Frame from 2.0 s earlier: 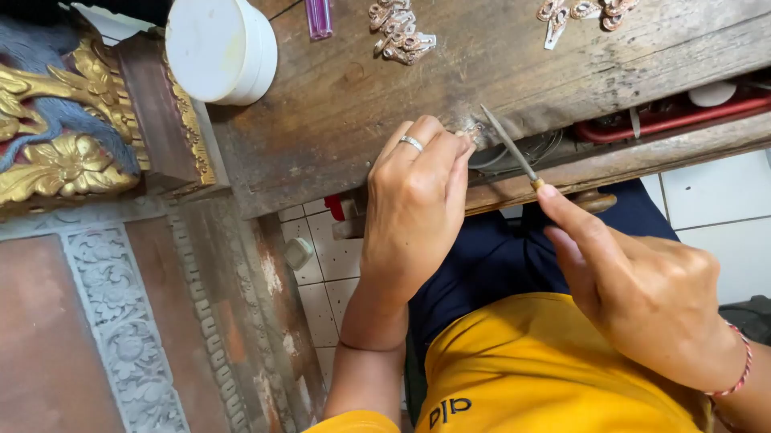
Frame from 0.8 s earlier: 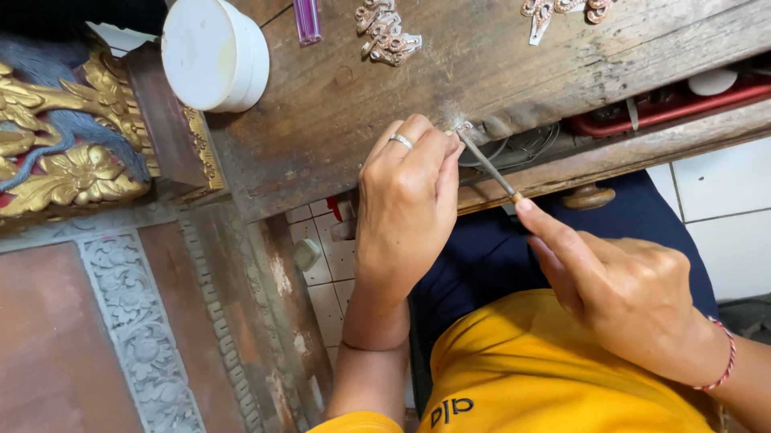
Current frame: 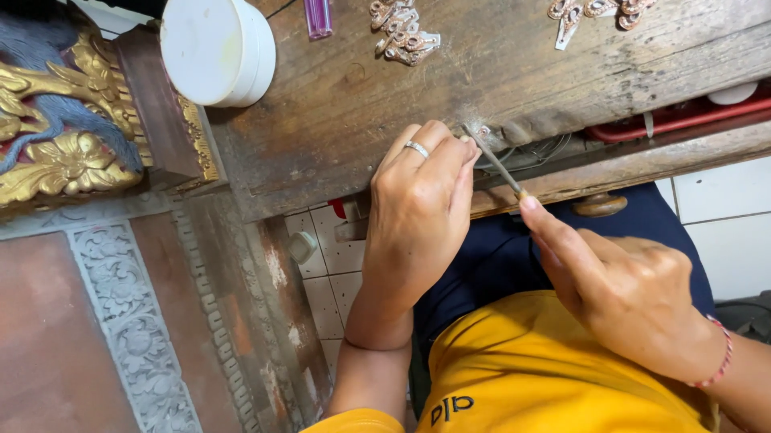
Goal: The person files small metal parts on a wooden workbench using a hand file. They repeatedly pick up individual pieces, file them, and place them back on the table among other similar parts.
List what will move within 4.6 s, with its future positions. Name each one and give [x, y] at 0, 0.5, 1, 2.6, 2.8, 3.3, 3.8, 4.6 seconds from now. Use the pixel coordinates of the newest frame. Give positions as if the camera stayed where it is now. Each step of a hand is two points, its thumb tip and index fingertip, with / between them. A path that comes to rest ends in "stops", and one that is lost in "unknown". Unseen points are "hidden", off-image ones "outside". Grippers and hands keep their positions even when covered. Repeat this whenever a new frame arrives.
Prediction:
hand file with wooden handle: [516, 188] [508, 173] [516, 190] hidden [581, 125] [534, 163] [544, 180] [509, 145]
left hand: [464, 150]/[467, 166] [469, 143]/[467, 169] [471, 145]/[465, 168] [478, 140]/[474, 146] [479, 158]/[464, 135] [472, 156]/[467, 151] [456, 159]/[460, 185] [453, 157]/[448, 186]
right hand: [549, 238]/[527, 203] [540, 225]/[519, 189] [548, 240]/[526, 206] unknown

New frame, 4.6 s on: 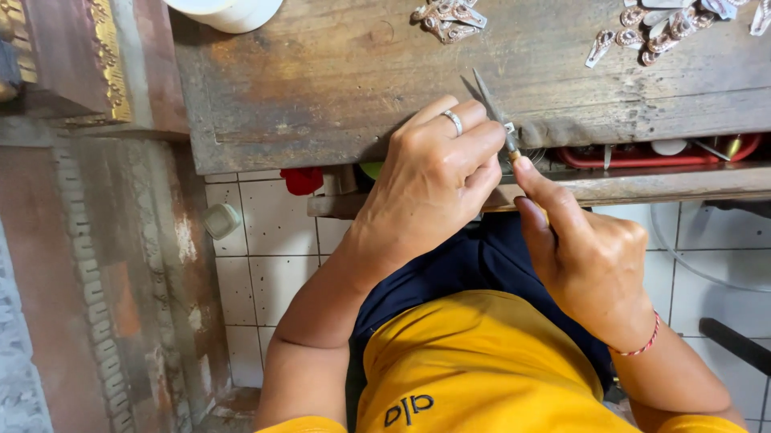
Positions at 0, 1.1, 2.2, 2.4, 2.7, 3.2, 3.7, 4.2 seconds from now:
hand file with wooden handle: [510, 146] [516, 145] [511, 159] [516, 166] [510, 158] [508, 158] [509, 159] [512, 162]
left hand: [476, 141]/[471, 168] [483, 134]/[477, 161] [484, 142]/[490, 162] [485, 141]/[487, 163] [487, 139]/[486, 164] [488, 138]/[485, 166] stops
right hand: [532, 204]/[525, 170] [535, 198]/[530, 164] [536, 217]/[526, 182] [536, 221]/[528, 187] [535, 216]/[526, 181] [529, 216]/[521, 180] [533, 219]/[523, 180] [537, 221]/[527, 185]

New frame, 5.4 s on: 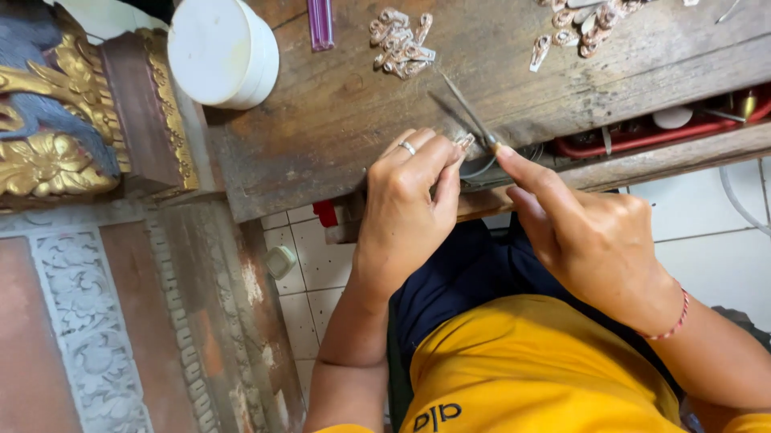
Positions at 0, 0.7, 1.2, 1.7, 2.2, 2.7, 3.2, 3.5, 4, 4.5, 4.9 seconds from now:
hand file with wooden handle: [489, 140] [483, 159] [493, 141] [483, 156] [487, 141] [489, 128] [493, 167] [496, 173] [494, 167] stops
small ornate metal part: [464, 143] [462, 136] [462, 132] [465, 137] [482, 136] [463, 111] [462, 134] stops
right hand: [523, 193]/[505, 157] [517, 206]/[498, 173] [522, 201]/[506, 161] [520, 213]/[501, 174] [520, 196]/[508, 154] [519, 206]/[503, 168] [521, 219]/[509, 181] [522, 221]/[512, 186] [521, 218]/[510, 179] stops

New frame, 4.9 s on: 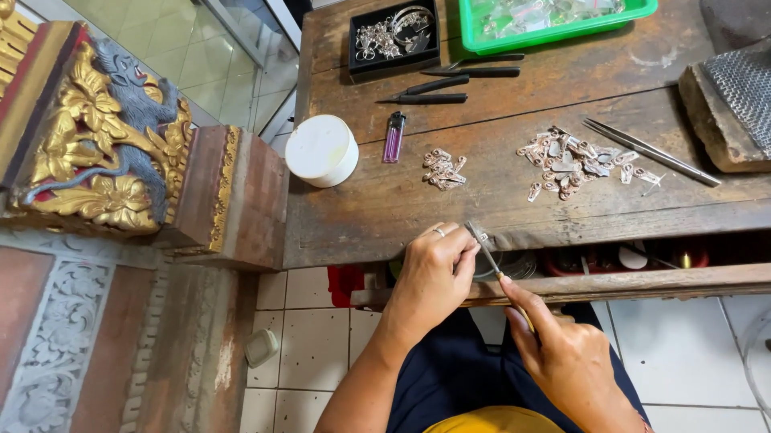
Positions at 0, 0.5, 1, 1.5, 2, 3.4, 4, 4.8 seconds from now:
hand file with wooden handle: [498, 271] [506, 271] [518, 271] [493, 256] [499, 249] [622, 154] [609, 155] [620, 146]
small ornate metal part: [534, 191] [534, 191] [534, 191] [534, 191] [534, 191] [534, 191] [536, 187] [482, 205]
left hand: [461, 249]/[459, 262] [465, 248]/[460, 265] [464, 241]/[462, 256] [464, 247]/[468, 252] [464, 245]/[464, 253] [486, 185]/[482, 161] [538, 195]/[539, 179] [484, 213]/[474, 203]
right hand: [515, 316]/[509, 281] [522, 318]/[516, 283] [534, 315]/[528, 282] [516, 298]/[503, 272] [518, 293]/[510, 263] [625, 184]/[635, 156] [616, 184]/[620, 160] [624, 178]/[628, 152]

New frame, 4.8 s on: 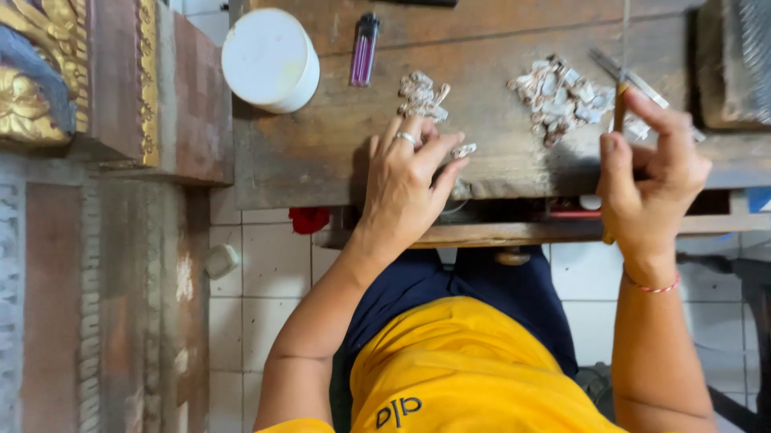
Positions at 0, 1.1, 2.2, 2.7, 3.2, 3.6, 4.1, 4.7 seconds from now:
hand file with wooden handle: [622, 90] [483, 207] [479, 222] [482, 227] [480, 220] [475, 207] [472, 201] [477, 222]
small ornate metal part: [463, 150] [449, 175] [451, 176] [449, 171] [448, 174] [447, 168] [446, 165] [452, 177]
left hand: [463, 157]/[453, 144] [451, 185]/[444, 176] [439, 188]/[435, 202] [433, 184]/[428, 201] [438, 186]/[429, 203] stops
right hand: [616, 128]/[628, 98] [498, 246]/[491, 215] [496, 255]/[487, 232] [498, 259]/[489, 239] [497, 252]/[490, 230] [492, 246]/[482, 225] [490, 241]/[481, 218] [493, 255]/[484, 232]

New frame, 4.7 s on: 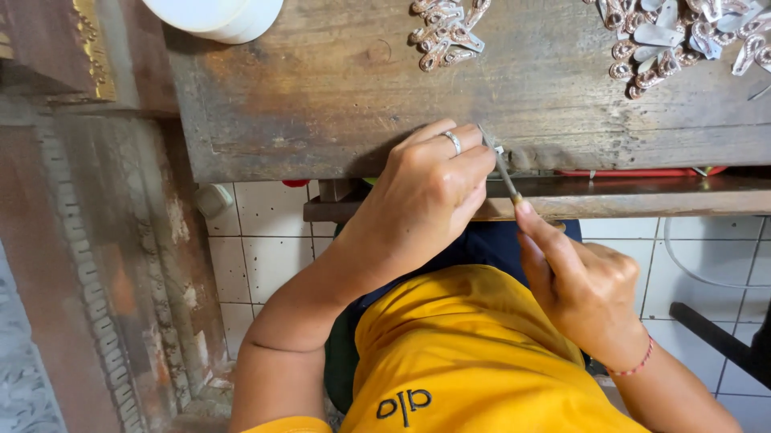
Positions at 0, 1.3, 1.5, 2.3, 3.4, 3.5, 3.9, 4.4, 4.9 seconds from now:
hand file with wooden handle: [513, 192] [535, 192] [520, 205] [503, 168] [500, 175] [504, 156] [518, 207] [511, 211] [524, 203]
right hand: [531, 234]/[523, 208] [551, 240]/[552, 210] [537, 251]/[533, 223] [526, 217]/[520, 187] [521, 228]/[514, 199] [522, 209]/[520, 177] [536, 249]/[530, 225] [530, 246]/[522, 224] [539, 250]/[536, 221]

